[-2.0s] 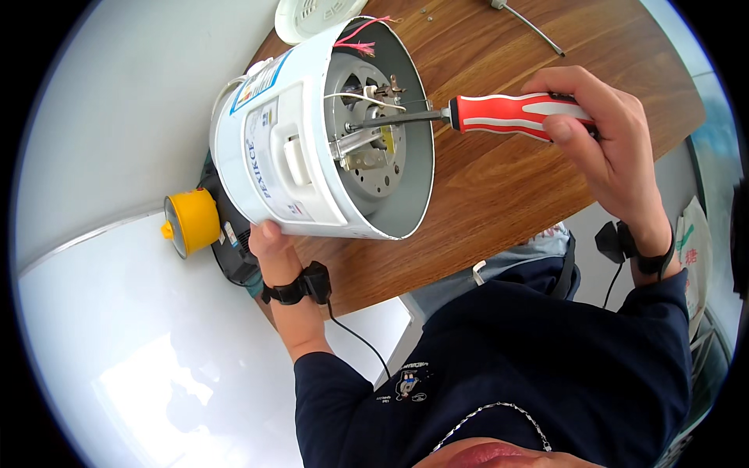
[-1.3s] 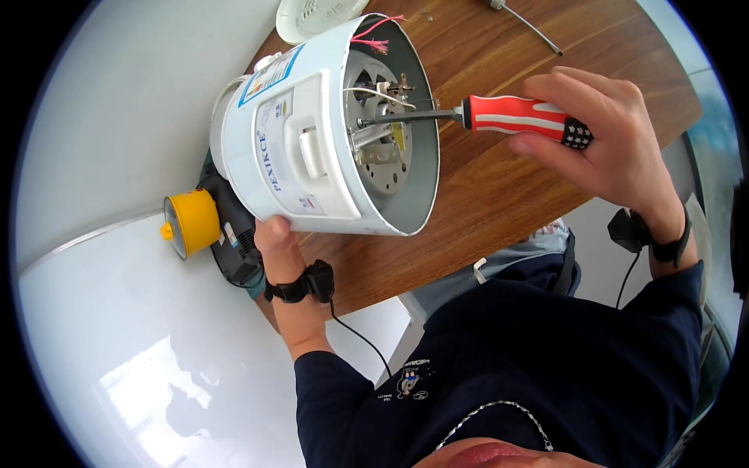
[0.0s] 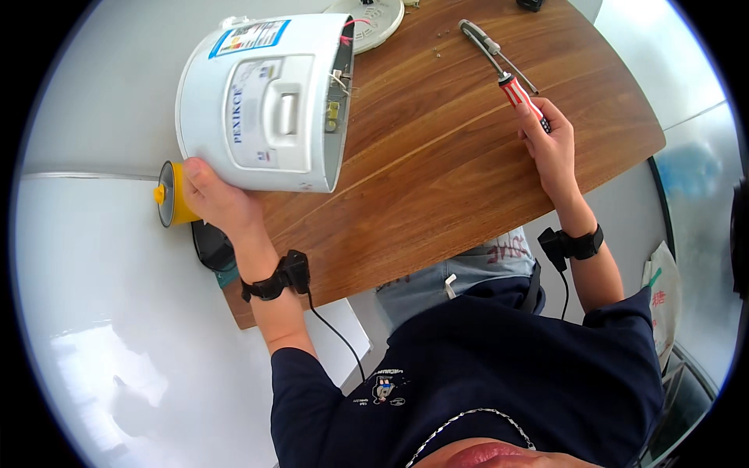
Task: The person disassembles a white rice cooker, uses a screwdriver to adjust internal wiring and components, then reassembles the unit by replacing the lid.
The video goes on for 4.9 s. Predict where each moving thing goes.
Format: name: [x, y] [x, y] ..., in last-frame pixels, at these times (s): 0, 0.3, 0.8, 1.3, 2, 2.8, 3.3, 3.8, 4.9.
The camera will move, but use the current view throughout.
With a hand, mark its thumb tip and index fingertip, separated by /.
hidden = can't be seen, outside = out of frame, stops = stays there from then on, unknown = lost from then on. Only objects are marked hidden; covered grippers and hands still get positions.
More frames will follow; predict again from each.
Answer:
white rice cooker body: [266, 103] [315, 110] [319, 118] [335, 121] [335, 132] [354, 111] [343, 93] [332, 101] [323, 115]
red and white striped screwdriver: [511, 88] [512, 88] [513, 91] [515, 90] [515, 90] [526, 77] [474, 29] [452, 32] [441, 34]
left hand: [182, 161]/[211, 139] [275, 152]/[258, 155] [383, 182]/[339, 178] [399, 182]/[362, 183] [404, 192]/[373, 195] [258, 136]/[296, 103] [291, 124]/[310, 102] [296, 128]/[306, 111] [289, 129]/[296, 113]
right hand: [518, 104]/[515, 111] [518, 106]/[516, 111] [519, 108]/[519, 113] [521, 107]/[521, 112] [523, 107]/[523, 111] [537, 92]/[526, 105] [457, 51]/[456, 47] [438, 55]/[429, 46] [434, 53]/[423, 50]

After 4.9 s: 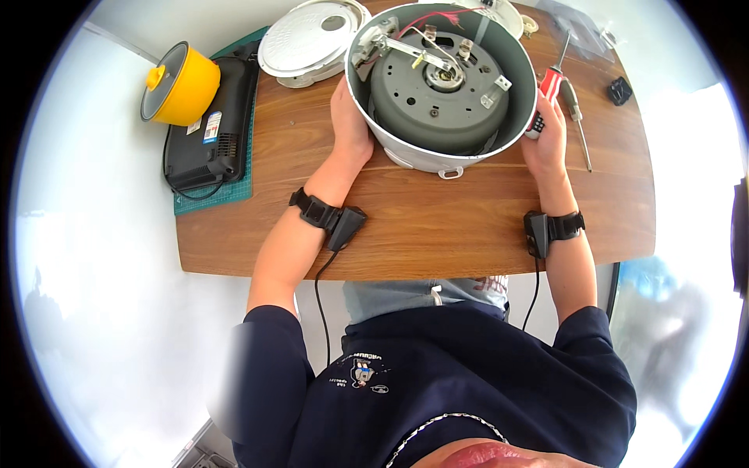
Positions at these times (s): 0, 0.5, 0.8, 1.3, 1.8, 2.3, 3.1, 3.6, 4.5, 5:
left hand: [359, 71]/[371, 59] [363, 73]/[378, 64] [358, 76]/[367, 66] [289, 123]/[286, 107] [299, 121]/[299, 116] [339, 2]/outside outside outside [375, 16]/[387, 18] [410, 27]/[412, 23]
right hand: [539, 91]/[526, 79] [544, 93]/[528, 84] [540, 97]/[527, 87] [542, 102]/[530, 90] [537, 97]/[527, 86] [516, 108]/[523, 101] [560, 64]/[561, 46] [462, 32]/[464, 21] outside [462, 2]/[451, 3]

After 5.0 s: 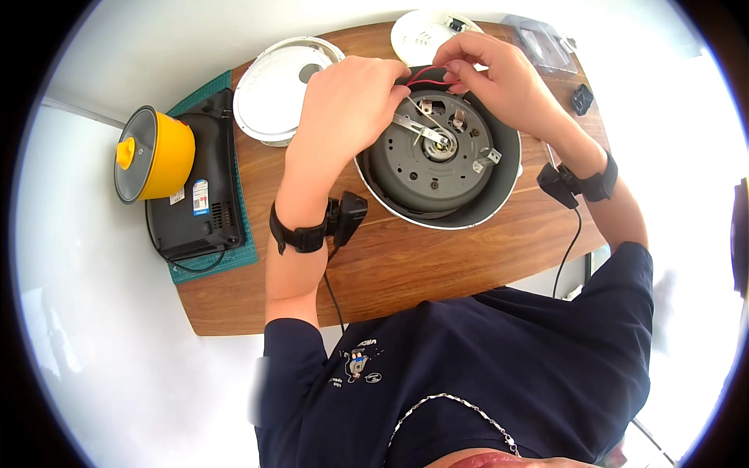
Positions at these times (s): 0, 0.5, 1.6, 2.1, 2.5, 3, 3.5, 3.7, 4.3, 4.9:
left hand: [401, 90]/[400, 80] [399, 90]/[392, 82] [389, 75]/[383, 70] [403, 87]/[397, 79] [405, 83]/[409, 70] [404, 80]/[403, 70] [411, 82]/[410, 74] [418, 85]/[415, 77] [414, 82]/[408, 78] [404, 86]/[398, 79]
right hand: [452, 62]/[441, 61] [451, 60]/[435, 63] [434, 79]/[431, 76] [420, 76]/[415, 71] [422, 91]/[412, 71] [439, 83]/[433, 74] [441, 84]/[436, 73] [440, 85]/[433, 74] [434, 80]/[426, 70] [427, 71]/[415, 57]

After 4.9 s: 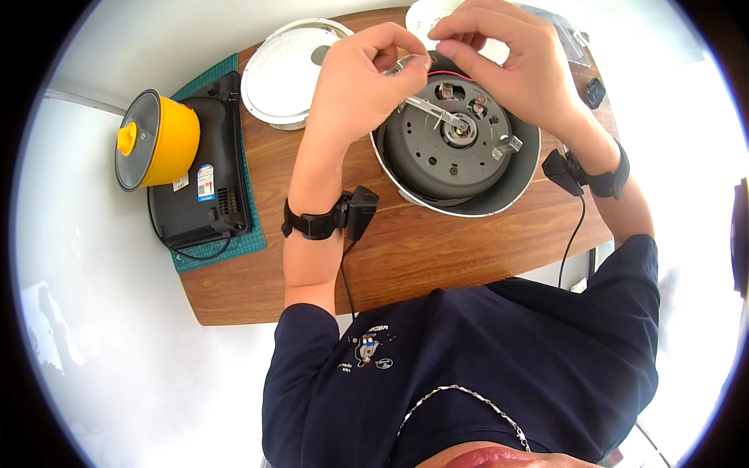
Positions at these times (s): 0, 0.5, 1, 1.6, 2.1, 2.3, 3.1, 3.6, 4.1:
left hand: [426, 68]/[420, 61] [433, 84]/[429, 74] [435, 80]/[431, 71] [353, 7]/outside [330, 10]/outside [331, 22]/outside [448, 87]/[457, 76] [442, 78]/[449, 63] [444, 73]/[450, 60]
right hand: [453, 54]/[441, 39] [438, 26]/[419, 24] [428, 36]/[396, 21] [463, 24]/[455, 7] [437, 55]/[432, 42] [433, 52]/[428, 40] [495, 70]/[493, 65] [485, 79]/[482, 71] [465, 70]/[461, 69]

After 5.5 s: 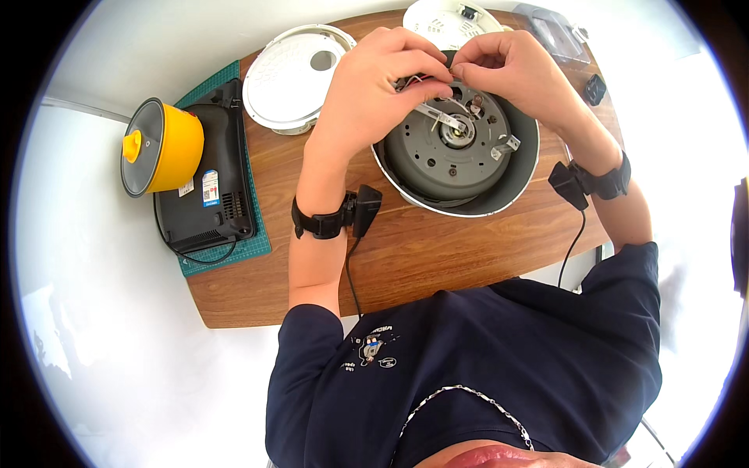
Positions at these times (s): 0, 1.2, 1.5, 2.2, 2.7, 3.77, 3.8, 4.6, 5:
left hand: [439, 89]/[446, 77] [441, 70]/[439, 65] [437, 75]/[437, 67] [446, 74]/[448, 61] [443, 78]/[440, 67] [435, 67]/[431, 61] [434, 68]/[432, 61] [435, 82]/[435, 76] [434, 83]/[430, 74]
right hand: [459, 71]/[458, 74] [466, 76]/[465, 79] [465, 75]/[461, 77] [461, 69]/[460, 71] [459, 73]/[458, 72] [451, 77]/[456, 71] [450, 77]/[457, 72] [452, 87]/[464, 82] [450, 86]/[456, 78]

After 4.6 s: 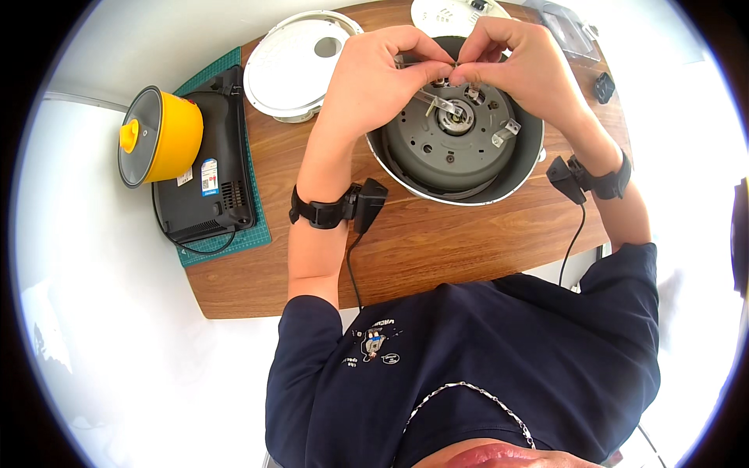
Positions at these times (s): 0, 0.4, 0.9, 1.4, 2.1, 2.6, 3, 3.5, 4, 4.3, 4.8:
left hand: [441, 70]/[441, 63] [440, 70]/[435, 61] [430, 67]/[426, 59] [431, 62]/[429, 54] [434, 65]/[430, 59] [432, 51]/[436, 34] [433, 54]/[435, 47] [421, 63]/[423, 57] [424, 76]/[424, 71] stops
right hand: [458, 74]/[471, 69] [456, 73]/[462, 65] [453, 66]/[447, 55] [460, 60]/[459, 52] [457, 67]/[452, 55] [450, 59]/[449, 52] [450, 59]/[451, 51] [530, 37]/[528, 25] [545, 126]/[546, 120] [528, 140]/[533, 122] [532, 139]/[539, 122]

